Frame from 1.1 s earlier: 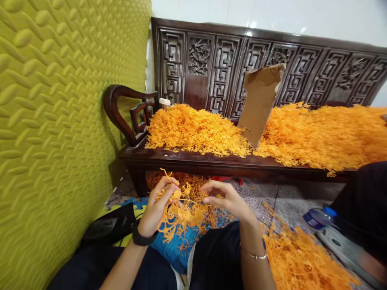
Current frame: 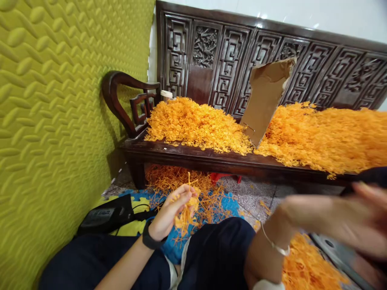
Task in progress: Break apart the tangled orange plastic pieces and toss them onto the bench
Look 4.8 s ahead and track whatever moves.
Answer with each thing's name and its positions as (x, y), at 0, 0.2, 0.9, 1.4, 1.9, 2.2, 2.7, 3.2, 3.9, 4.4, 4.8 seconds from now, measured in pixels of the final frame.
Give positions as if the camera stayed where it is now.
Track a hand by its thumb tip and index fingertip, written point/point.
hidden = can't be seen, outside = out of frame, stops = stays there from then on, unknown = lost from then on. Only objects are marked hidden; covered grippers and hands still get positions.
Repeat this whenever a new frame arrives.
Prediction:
tangled bunch of orange plastic pieces: (187, 209) (185, 205) (178, 214) (184, 210) (195, 205) (192, 204) (189, 223) (186, 209) (186, 205) (188, 210) (190, 209)
left hand: (193, 193)/(194, 193) (192, 200)/(193, 185) (196, 206)/(194, 205) (196, 199)/(196, 200) (198, 201)/(193, 213) (198, 203)/(192, 219) (199, 234)/(184, 255) (189, 195)/(191, 199) (191, 197)/(192, 200) (190, 191)/(185, 200) (193, 189)/(192, 198)

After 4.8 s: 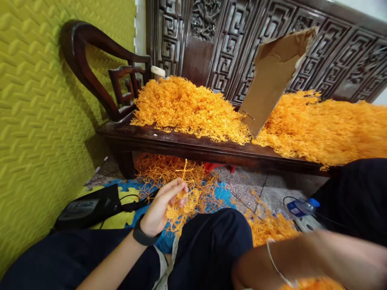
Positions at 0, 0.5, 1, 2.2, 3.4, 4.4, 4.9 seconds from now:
tangled bunch of orange plastic pieces: (183, 206) (180, 192) (178, 200) (174, 204) (183, 196) (182, 214) (169, 209)
left hand: (187, 183)/(186, 193) (183, 185)/(186, 174) (183, 186)/(188, 178) (169, 178)/(169, 184) (194, 195)/(191, 192) (192, 192)/(191, 193) (158, 172)/(157, 193)

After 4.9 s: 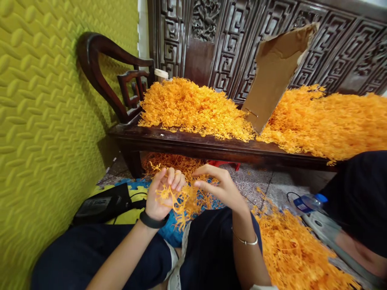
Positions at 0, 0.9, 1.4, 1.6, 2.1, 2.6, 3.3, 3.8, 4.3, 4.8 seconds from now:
tangled bunch of orange plastic pieces: (180, 200) (184, 198) (195, 208) (191, 202) (184, 193) (184, 183) (196, 199) (201, 249) (202, 251) (196, 233)
small orange plastic piece: hidden hidden hidden hidden hidden hidden (206, 177) (244, 218) (242, 213) (227, 206)
left hand: (169, 167)/(168, 186) (172, 174)/(180, 195) (184, 176)/(176, 198) (181, 172)/(178, 191) (183, 184)/(184, 176) (188, 178)/(185, 173) (200, 189)/(199, 190) (214, 232)/(219, 239) (216, 235)/(220, 242) (207, 222)/(211, 231)
right hand: (194, 184)/(193, 180) (189, 190)/(190, 185) (223, 167)/(224, 170) (321, 170)/(324, 171) (226, 153)/(236, 140) (190, 182)/(189, 180) (209, 174)/(210, 175) (251, 205)/(249, 212) (257, 204)/(255, 212) (246, 197)/(245, 204)

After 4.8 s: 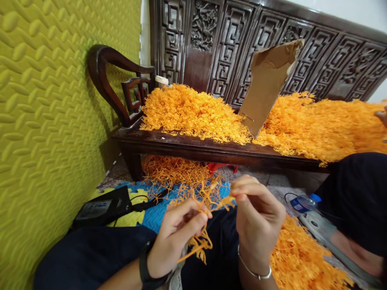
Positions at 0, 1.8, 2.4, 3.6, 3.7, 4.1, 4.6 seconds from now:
tangled bunch of orange plastic pieces: (198, 226) (190, 206) (183, 209) (196, 220) (196, 217) (201, 195) (194, 196)
left hand: (208, 216)/(212, 224) (190, 184)/(192, 192) (174, 180)/(169, 197) (186, 186)/(180, 205) (185, 185)/(183, 203) (176, 176)/(191, 168) (179, 181)/(186, 162)

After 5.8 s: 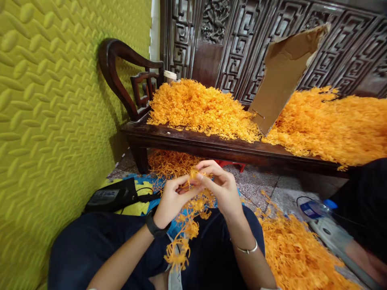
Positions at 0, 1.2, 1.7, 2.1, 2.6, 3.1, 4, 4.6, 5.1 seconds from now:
tangled bunch of orange plastic pieces: (189, 216) (203, 242) (190, 205) (193, 184) (199, 197) (189, 217) (200, 212) (196, 200) (191, 213)
left hand: (204, 188)/(198, 191) (215, 208)/(204, 221) (187, 180)/(187, 185) (185, 170)/(186, 171) (199, 186)/(194, 178) (201, 182)/(198, 198) (196, 177)/(194, 181) (187, 172)/(188, 161) (189, 174)/(195, 173)

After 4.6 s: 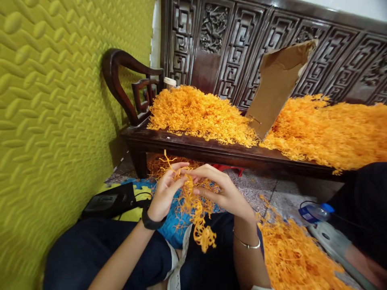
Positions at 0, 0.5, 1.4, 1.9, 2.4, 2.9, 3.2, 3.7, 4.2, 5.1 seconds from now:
tangled bunch of orange plastic pieces: (196, 205) (191, 219) (182, 210) (186, 221) (185, 201) (178, 209) (184, 211) (185, 212) (193, 246) (176, 195)
left hand: (187, 177)/(188, 166) (189, 179)/(195, 178) (194, 181)/(192, 186) (200, 189)/(203, 198) (190, 178)/(207, 183) (179, 197)/(190, 180) (192, 195)/(198, 200) (198, 199)/(192, 211) (207, 214)/(213, 238) (173, 179)/(191, 165)
right hand: (195, 194)/(187, 176) (196, 191)/(200, 189) (198, 183)/(199, 184) (257, 161)/(255, 163) (248, 137)/(261, 124) (188, 188)/(183, 174) (195, 185)/(197, 184) (201, 179)/(194, 184) (257, 155)/(262, 155) (195, 188)/(189, 189)

